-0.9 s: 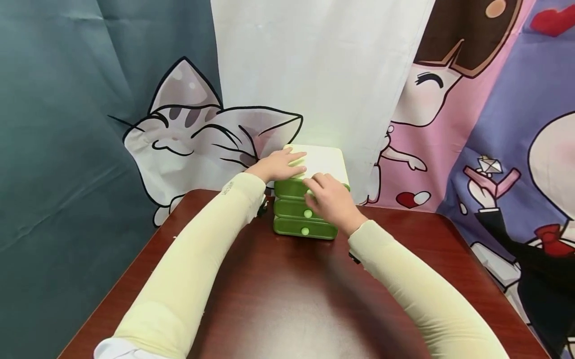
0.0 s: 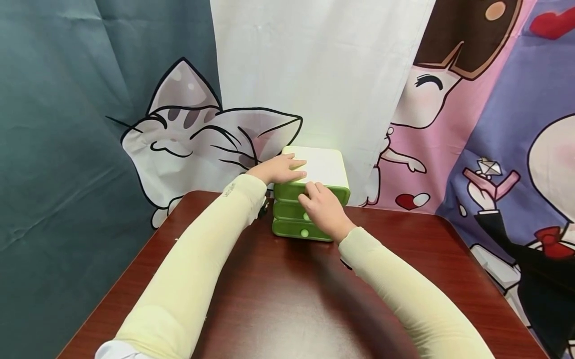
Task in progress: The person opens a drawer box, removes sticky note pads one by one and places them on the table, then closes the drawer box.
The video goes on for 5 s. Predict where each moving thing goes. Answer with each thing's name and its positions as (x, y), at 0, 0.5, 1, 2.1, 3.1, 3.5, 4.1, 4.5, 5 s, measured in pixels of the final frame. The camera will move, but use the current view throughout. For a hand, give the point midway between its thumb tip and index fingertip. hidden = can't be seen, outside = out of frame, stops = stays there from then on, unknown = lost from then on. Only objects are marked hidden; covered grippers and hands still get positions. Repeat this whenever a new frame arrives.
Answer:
green drawer with round knob: (306, 193) (311, 198) (311, 205) (312, 218) stops
light blue sticky note pad: hidden hidden (322, 203) (322, 203) (320, 210) (320, 210) (321, 206) (324, 204) (343, 195)
right hand: (306, 200) (306, 208) (306, 218) (307, 234) (318, 210) (322, 213) (325, 211) (336, 204) (356, 189)

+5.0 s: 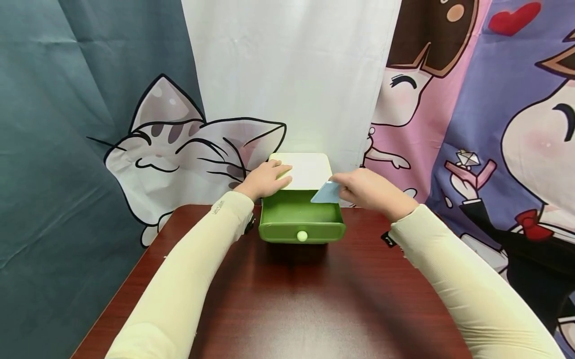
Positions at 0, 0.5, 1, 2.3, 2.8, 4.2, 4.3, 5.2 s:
green drawer with round knob: (302, 222) (302, 222) (302, 222) (302, 222) (302, 222) (301, 212) (301, 210) (300, 200)
light blue sticky note pad: (327, 193) (355, 180) (349, 207) (348, 229) stops
right hand: (341, 188) (369, 180) (357, 213) (347, 228) (348, 195) (294, 232) (294, 229) (297, 213)

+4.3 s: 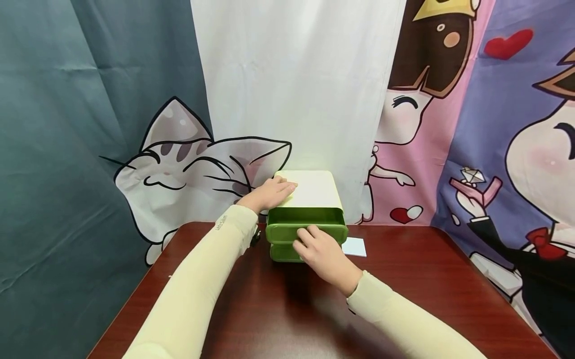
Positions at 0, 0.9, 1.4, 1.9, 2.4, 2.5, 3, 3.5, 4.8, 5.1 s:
green drawer with round knob: (293, 243) (293, 243) (293, 243) (306, 237) (306, 236) (305, 235) (306, 236) (306, 237) (306, 253) (307, 255)
left hand: (295, 185) (300, 189) (305, 195) stops
right hand: (300, 244) (303, 228) (303, 233) (297, 236) (299, 239) (300, 240) (302, 245) (303, 242) (302, 265) (303, 270)

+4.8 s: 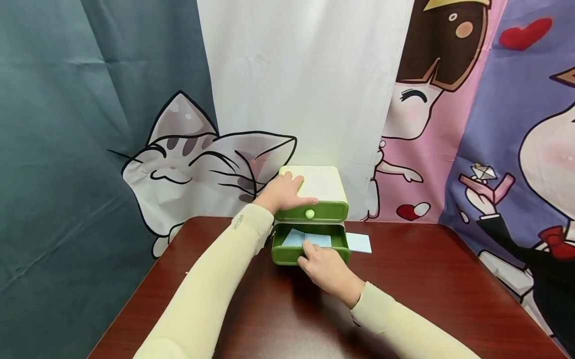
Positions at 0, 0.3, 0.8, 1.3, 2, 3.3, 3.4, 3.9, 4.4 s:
light blue sticky note pad: (318, 241) (318, 241) (318, 241) (318, 241) (319, 249) (327, 227) (334, 223) (370, 224) (384, 239)
right hand: (306, 261) (307, 266) (308, 274) (311, 245) (325, 255) (333, 224) (340, 220) (376, 219) (390, 242)

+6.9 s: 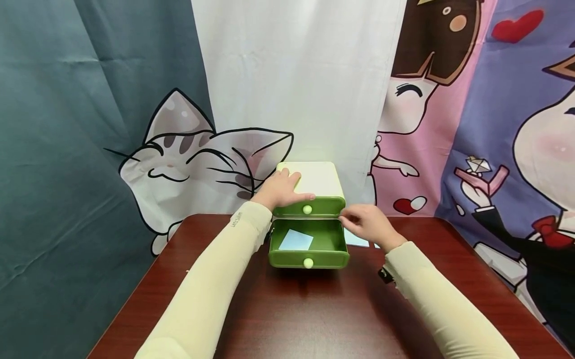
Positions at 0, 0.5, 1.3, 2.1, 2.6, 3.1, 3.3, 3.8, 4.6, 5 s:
light blue sticky note pad: (296, 241) (295, 241) (296, 244) (294, 238) (302, 229) (331, 219) (346, 216) (363, 225) (350, 265) (353, 264)
right hand: (341, 219) (301, 244) (294, 245) (293, 243) (305, 230) (330, 217) (345, 213) (363, 227) (351, 272) (355, 271)

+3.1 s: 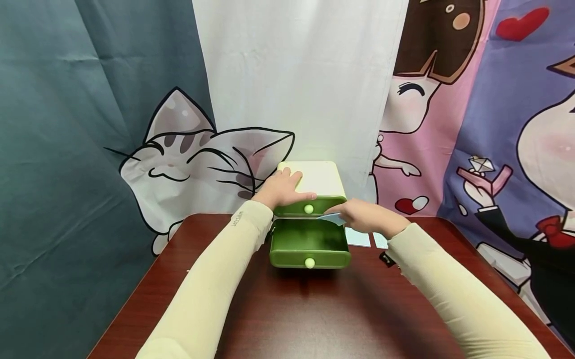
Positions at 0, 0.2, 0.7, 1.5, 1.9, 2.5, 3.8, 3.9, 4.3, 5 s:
light blue sticky note pad: (332, 218) (348, 216) (365, 225) (352, 265) (355, 264) (356, 264) (357, 264) (358, 264) (363, 263) (363, 263)
right hand: (332, 217) (347, 213) (365, 227) (353, 272) (357, 271) (357, 273) (356, 273) (354, 268) (351, 228) (305, 262)

